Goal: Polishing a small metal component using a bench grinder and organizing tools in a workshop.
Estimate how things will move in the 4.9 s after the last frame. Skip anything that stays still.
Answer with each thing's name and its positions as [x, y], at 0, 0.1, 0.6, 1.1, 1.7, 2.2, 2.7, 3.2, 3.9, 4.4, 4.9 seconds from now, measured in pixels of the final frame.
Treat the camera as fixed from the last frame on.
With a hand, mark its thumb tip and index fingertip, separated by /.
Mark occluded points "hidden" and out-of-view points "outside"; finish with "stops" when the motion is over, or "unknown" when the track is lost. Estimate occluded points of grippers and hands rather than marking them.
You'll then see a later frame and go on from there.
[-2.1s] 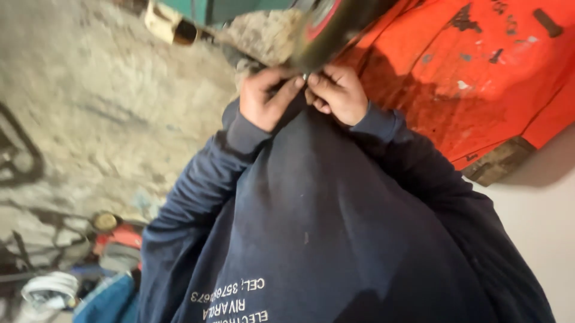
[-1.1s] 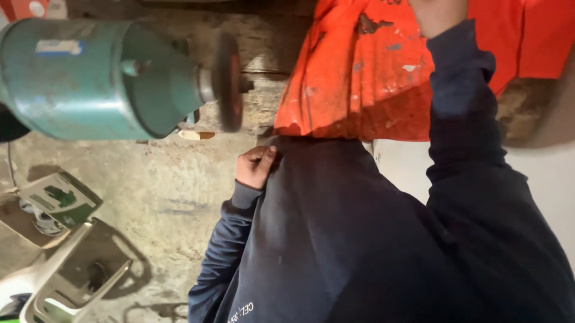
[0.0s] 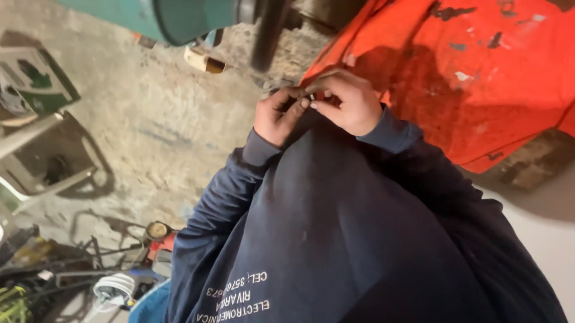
small metal bolt: [312, 97] [302, 96] [269, 94] [275, 79] [274, 78] [270, 78] [275, 76] [269, 75] [277, 76] [267, 83] [264, 79]
left hand: [305, 102]/[305, 93] [297, 103]/[297, 97] [265, 100]/[259, 94] [262, 83]/[256, 81] [259, 81]/[255, 80] [255, 80]/[250, 80] [260, 80]/[254, 79] [255, 78]/[250, 78] [260, 78]/[255, 78] [255, 89]/[251, 75] [258, 85]/[262, 75]
right hand: [314, 102]/[310, 88] [304, 103]/[303, 87] [275, 101]/[273, 90] [290, 77]/[286, 76] [290, 78]/[288, 77] [286, 79]/[287, 76] [287, 78]/[283, 77] [283, 77]/[284, 79] [291, 78]/[291, 76] [281, 84]/[281, 79] [268, 84]/[271, 76]

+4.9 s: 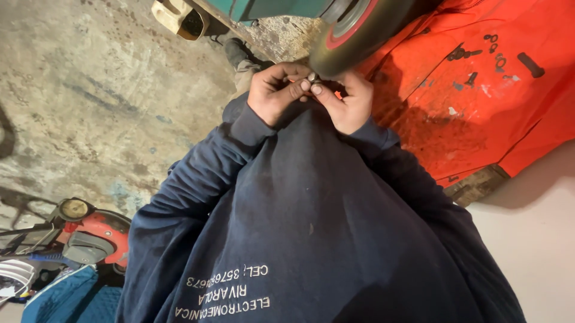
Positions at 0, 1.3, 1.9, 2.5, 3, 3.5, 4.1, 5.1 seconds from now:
left hand: [306, 84]/[310, 73] [310, 77]/[316, 71] [313, 77]/[319, 72] [315, 72]/[311, 84] [314, 74]/[308, 86] [313, 80]/[317, 78] stops
right hand: [316, 85]/[320, 77] [325, 74]/[322, 80] [328, 73]/[323, 80] [332, 70]/[323, 78] [331, 69]/[322, 79] [328, 75]/[323, 82] [326, 75]/[325, 71] [330, 75]/[325, 81]

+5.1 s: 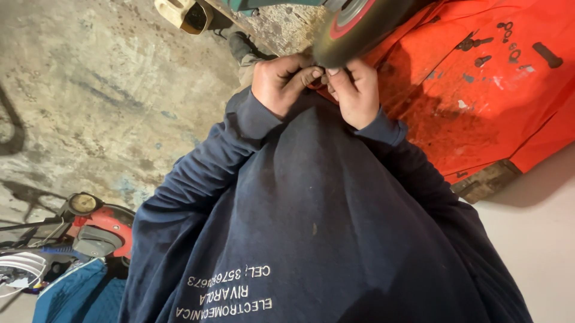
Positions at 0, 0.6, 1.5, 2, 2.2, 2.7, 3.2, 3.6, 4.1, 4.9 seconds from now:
left hand: [318, 70]/[316, 68] [314, 78]/[313, 68] [313, 87]/[308, 70] [314, 70]/[314, 65] [313, 68]/[314, 65] [313, 67]/[314, 66] [311, 68]/[311, 64] [310, 71]/[315, 67] [310, 70]/[313, 67] [313, 65]/[314, 68]
right hand: [333, 68]/[327, 73] [329, 71]/[328, 73] [331, 80]/[325, 79] [334, 71]/[329, 78] [333, 71]/[326, 78] [335, 70]/[325, 73] [333, 71]/[323, 77] [329, 76]/[320, 80] [335, 71]/[327, 79] [334, 69]/[325, 80]

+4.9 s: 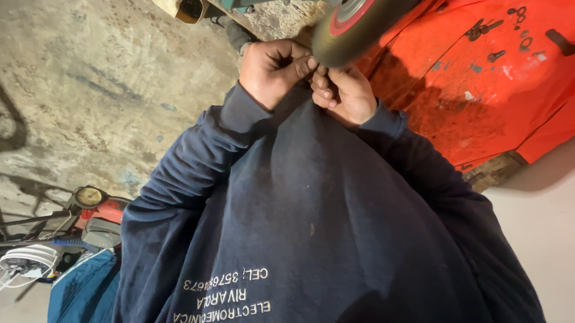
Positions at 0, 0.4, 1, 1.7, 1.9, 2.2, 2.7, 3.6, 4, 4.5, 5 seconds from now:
right hand: [334, 62]/[325, 73] [329, 72]/[321, 77] [333, 66]/[320, 73] [332, 66]/[323, 75] [330, 67]/[318, 76] [329, 70]/[318, 74] [334, 67]/[327, 73] [330, 68]/[321, 72] [332, 65]/[323, 72] [334, 56]/[322, 72] [329, 63]/[319, 75]

